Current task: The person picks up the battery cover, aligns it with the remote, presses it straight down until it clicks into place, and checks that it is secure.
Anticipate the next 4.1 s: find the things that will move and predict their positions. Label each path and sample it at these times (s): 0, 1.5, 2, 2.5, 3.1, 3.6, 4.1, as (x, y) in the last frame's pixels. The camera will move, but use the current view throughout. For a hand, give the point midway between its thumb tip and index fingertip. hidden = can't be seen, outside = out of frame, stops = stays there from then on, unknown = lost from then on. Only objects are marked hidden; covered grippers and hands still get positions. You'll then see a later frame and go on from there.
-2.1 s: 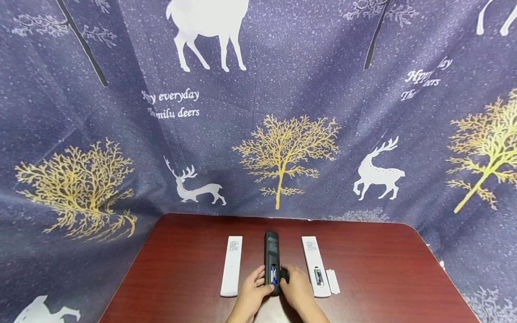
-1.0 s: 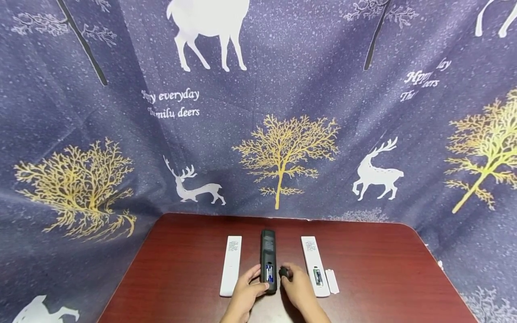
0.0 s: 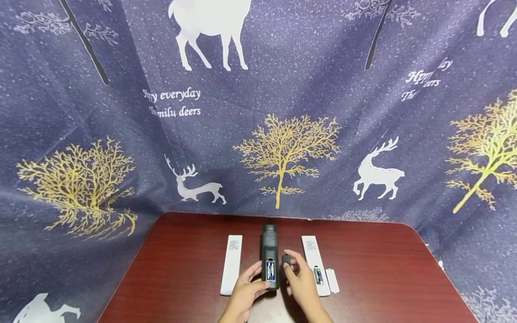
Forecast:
black battery cover: (287, 263) (276, 268) stops
right hand: (284, 259) (275, 260) stops

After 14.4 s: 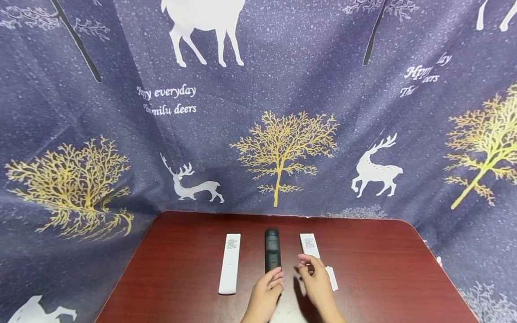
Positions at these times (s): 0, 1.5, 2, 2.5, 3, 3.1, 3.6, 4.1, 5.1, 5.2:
left hand: (281, 278) (301, 288) (307, 287) (310, 287) (310, 286) (310, 286) (311, 283) (314, 283) stops
right hand: (299, 262) (331, 266) (332, 270) (331, 270) (328, 271) stops

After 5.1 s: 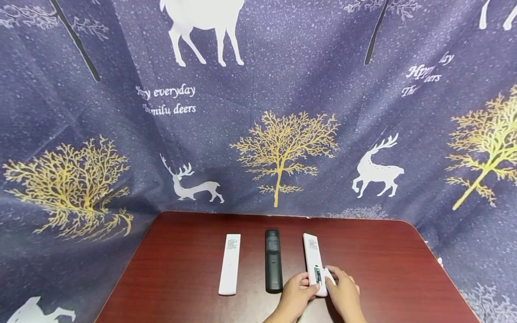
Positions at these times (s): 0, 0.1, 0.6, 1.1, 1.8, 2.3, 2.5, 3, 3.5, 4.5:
white remote control: (314, 265) (314, 265) (313, 265) (314, 264) (312, 262) (306, 259) (302, 257) (293, 254) (287, 253) (280, 250)
white battery cover: (329, 275) (329, 275) (329, 275) (328, 274) (326, 271) (322, 269) (320, 270) (316, 268) (312, 266) (300, 264)
left hand: (317, 283) (317, 283) (317, 285) (316, 285) (312, 285) (305, 281) (300, 279) (290, 276) (283, 274) (275, 268)
right hand: (327, 274) (327, 274) (326, 273) (327, 272) (326, 269) (321, 265) (319, 264) (315, 261) (311, 259) (299, 256)

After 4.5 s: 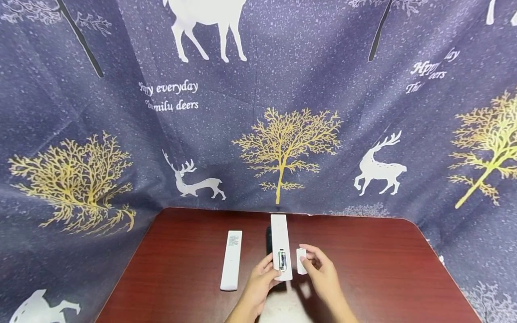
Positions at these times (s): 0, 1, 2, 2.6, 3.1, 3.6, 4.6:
white battery cover: (301, 261) (290, 257) (285, 259) stops
right hand: (300, 253) (290, 252) (285, 253) (285, 255) (285, 255) (291, 248) (290, 247)

